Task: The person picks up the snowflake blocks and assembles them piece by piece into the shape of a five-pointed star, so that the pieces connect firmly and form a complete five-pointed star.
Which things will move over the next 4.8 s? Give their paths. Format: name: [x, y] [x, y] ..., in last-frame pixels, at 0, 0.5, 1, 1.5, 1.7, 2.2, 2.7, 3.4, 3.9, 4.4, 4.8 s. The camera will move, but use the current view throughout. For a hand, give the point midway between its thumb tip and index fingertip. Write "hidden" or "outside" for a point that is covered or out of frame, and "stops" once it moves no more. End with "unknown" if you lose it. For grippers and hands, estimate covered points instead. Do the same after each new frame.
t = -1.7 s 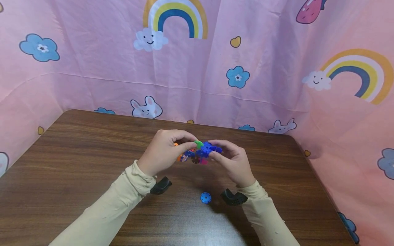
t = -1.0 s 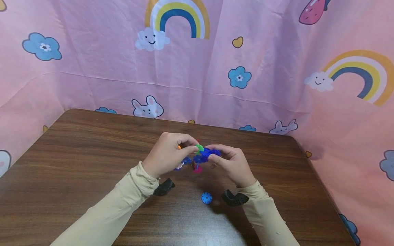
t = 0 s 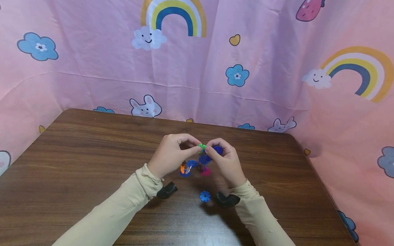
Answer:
multicolored snowflake block assembly: [202, 160] [198, 165] [214, 165] [215, 165] [213, 166] [211, 165] [209, 167] [207, 168] [206, 168] [204, 170] [202, 169]
left hand: [196, 148] [195, 147] [178, 141] [187, 147] [185, 146] [187, 138] [189, 136] [190, 136] stops
right hand: [199, 147] [200, 152] [217, 148] [216, 149] [214, 150] [213, 150] [209, 149] [207, 150] [205, 151] [204, 150] [203, 148]

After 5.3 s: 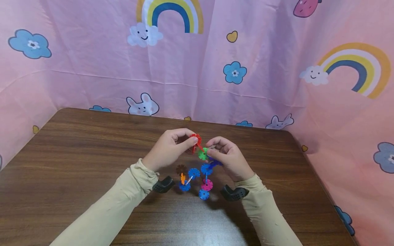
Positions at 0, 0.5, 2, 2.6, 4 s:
multicolored snowflake block assembly: [201, 172] [206, 166] [209, 168] [205, 165] [208, 153]
red snowflake block cluster: [196, 141] [197, 142] [196, 146] [195, 141] [202, 128]
left hand: [192, 141] [191, 140] [195, 149] [195, 143] [183, 130]
right hand: [200, 149] [203, 149] [201, 149] [204, 144] [209, 139]

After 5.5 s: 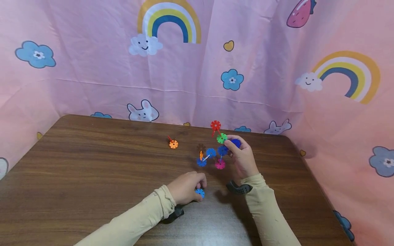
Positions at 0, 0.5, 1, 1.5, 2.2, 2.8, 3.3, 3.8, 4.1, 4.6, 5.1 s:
multicolored snowflake block assembly: [217, 152] [215, 153] [212, 155] [200, 162] [196, 163] [199, 167] [200, 174] [199, 175] [198, 175] [198, 170] [197, 169]
red snowflake block cluster: [215, 127] [213, 128] [209, 129] [195, 136] [194, 137] [201, 142] [207, 152] [207, 153] [206, 153] [210, 147] [209, 147]
light blue snowflake block: [200, 194] [200, 191] [191, 146] [186, 143] [184, 144] [190, 149] [195, 157] [194, 156] [193, 157] [193, 150] [195, 154]
left hand: [197, 194] [197, 193] [190, 147] [184, 143] [184, 145] [190, 152] [195, 159] [194, 158] [193, 158] [190, 151] [192, 155]
right hand: [219, 138] [217, 139] [214, 141] [202, 147] [197, 150] [201, 148] [197, 156] [199, 153] [201, 152] [208, 146] [207, 145]

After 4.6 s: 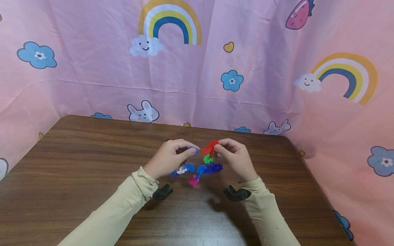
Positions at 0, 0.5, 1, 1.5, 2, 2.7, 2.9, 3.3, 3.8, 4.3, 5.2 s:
light blue snowflake block: [194, 150] [196, 153] [196, 150] [195, 150] [196, 149] [197, 150] [198, 150] [198, 150] [199, 148] [202, 150] [203, 151]
left hand: [191, 151] [192, 155] [192, 151] [191, 150] [193, 148] [193, 149] [193, 150] [194, 147] [194, 147] [195, 150] [179, 140]
right hand: [208, 145] [207, 144] [209, 142] [208, 143] [209, 142] [206, 145] [206, 146] [207, 143] [204, 145] [200, 149] [200, 153]

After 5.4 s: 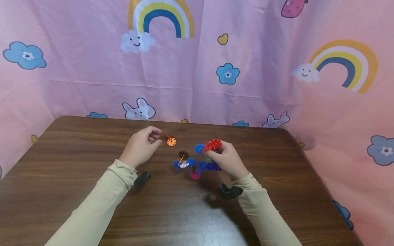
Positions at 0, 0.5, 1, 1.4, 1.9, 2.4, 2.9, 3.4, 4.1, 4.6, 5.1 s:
orange, red and brown snowflake cluster: [171, 141] [171, 141] [167, 142] [168, 146] [182, 137] [186, 135] [188, 138] [189, 138] [191, 142] stops
left hand: [156, 136] [163, 138] [167, 143] [162, 148] [174, 138] [181, 137] [183, 134] [183, 135] [186, 138] [188, 139] [190, 140]
right hand: [197, 151] [198, 152] [198, 152] [198, 151] [200, 150] [202, 147] stops

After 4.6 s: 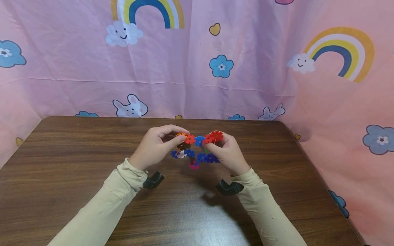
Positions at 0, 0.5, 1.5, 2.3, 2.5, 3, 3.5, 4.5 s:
red snowflake block cluster: [214, 137] [214, 137] [212, 138] [213, 136] [216, 134] [221, 132] [217, 134] [215, 135]
light blue snowflake block: [199, 141] [199, 141] [198, 142] [199, 141] [202, 137] [207, 133] [202, 138] [202, 136]
orange, red and brown snowflake cluster: [185, 139] [185, 138] [184, 138] [185, 138] [188, 132] [193, 129] [189, 136] [189, 132]
right hand: [197, 141] [197, 142] [195, 143] [196, 142] [199, 139] [204, 135] [200, 139] [199, 138]

